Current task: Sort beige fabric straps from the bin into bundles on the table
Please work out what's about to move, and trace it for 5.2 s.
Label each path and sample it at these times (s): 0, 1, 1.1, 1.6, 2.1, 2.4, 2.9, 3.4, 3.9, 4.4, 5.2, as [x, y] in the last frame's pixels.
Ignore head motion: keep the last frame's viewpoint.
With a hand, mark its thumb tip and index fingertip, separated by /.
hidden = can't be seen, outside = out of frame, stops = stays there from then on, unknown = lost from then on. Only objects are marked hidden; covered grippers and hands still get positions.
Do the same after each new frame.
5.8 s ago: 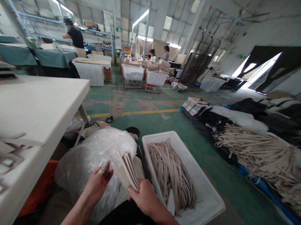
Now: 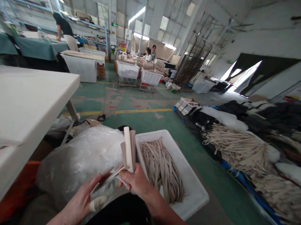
bunch of beige fabric straps: [129, 153] [175, 141] [176, 150] [180, 178] [142, 156] [93, 159] [89, 132] [100, 152] [101, 176] [102, 173] [102, 171]
left hand: [109, 193]/[113, 172] [82, 193]/[84, 190] [85, 196]/[87, 196] [107, 170]/[106, 181] [88, 179]/[89, 185] [95, 187]/[95, 193] [85, 196]/[87, 204] [75, 176]/[74, 183] [81, 169]/[81, 173] [83, 176]/[85, 175] [70, 183]/[72, 182]
right hand: [118, 172]/[117, 175] [168, 149]/[170, 146] [170, 158]/[171, 157] [177, 183]/[176, 190] [138, 167]/[136, 173] [85, 180]/[93, 183] [84, 153]/[86, 154] [91, 166]/[93, 173] [100, 196]/[101, 205] [102, 191]/[101, 199] [96, 187]/[97, 191]

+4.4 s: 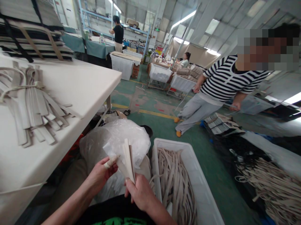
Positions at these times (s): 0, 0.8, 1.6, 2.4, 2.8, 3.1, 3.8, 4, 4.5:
bunch of beige fabric straps: [128, 164] [129, 162] [121, 165] [119, 161] [122, 161] [122, 160] [137, 149] [116, 169] [212, 186]
single beige strap with plastic sleeve: hidden [107, 162] [90, 151] [100, 154] [102, 152] [104, 153] [106, 159] [103, 158] [120, 184]
left hand: [117, 160]/[116, 159] [108, 161]/[107, 161] [102, 162]/[104, 162] [111, 164]/[112, 167] [113, 163]/[113, 167] [113, 163]/[112, 166] [118, 167]/[116, 171] [121, 177]/[121, 180] [100, 153]/[103, 148]
right hand: [126, 180]/[124, 186] [123, 174]/[122, 178] [119, 175]/[118, 178] [119, 172]/[118, 177] [121, 173]/[120, 177] [121, 173]/[120, 178] [124, 163]/[121, 163] [116, 172]/[114, 172] [177, 198]/[173, 207]

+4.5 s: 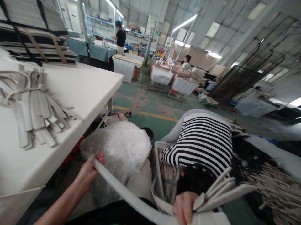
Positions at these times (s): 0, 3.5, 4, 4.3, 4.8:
bunch of beige fabric straps: [216, 194] [140, 164] [141, 165] [152, 169] [149, 170]
single beige strap with plastic sleeve: [120, 189] hidden outside hidden hidden
right hand: [178, 206]/[175, 216] [136, 172]/[134, 174] [136, 174]/[133, 175] [145, 177]/[140, 177] [141, 178]/[138, 186]

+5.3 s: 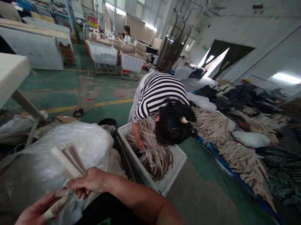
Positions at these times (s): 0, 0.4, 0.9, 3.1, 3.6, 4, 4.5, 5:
bunch of beige fabric straps: [73, 164] [66, 154] [23, 135] [96, 160] [95, 161] [111, 150] [105, 157] [112, 165]
right hand: [62, 190]/[75, 193] [59, 180]/[66, 182] [25, 165]/[33, 167] [91, 183]/[96, 185] [92, 180]/[96, 182] [102, 161]/[102, 171] [97, 168]/[93, 180] [105, 175]/[108, 187]

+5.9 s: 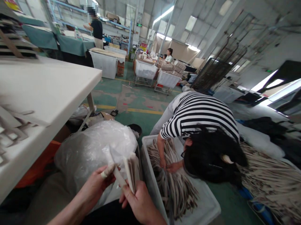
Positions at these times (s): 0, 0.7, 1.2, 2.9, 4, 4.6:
bunch of beige fabric straps: [131, 175] [131, 167] [126, 167] [119, 169] [119, 171] [101, 180]
left hand: [115, 166]/[117, 169] [117, 166]/[120, 178] [107, 138]/[112, 138] [108, 165]/[111, 170] [106, 161]/[107, 162] [109, 183]/[110, 188]
right hand: [123, 184]/[121, 198] [120, 177]/[118, 189] [118, 171]/[114, 180] [113, 176]/[114, 187] [114, 175]/[115, 188] [104, 176]/[95, 177]

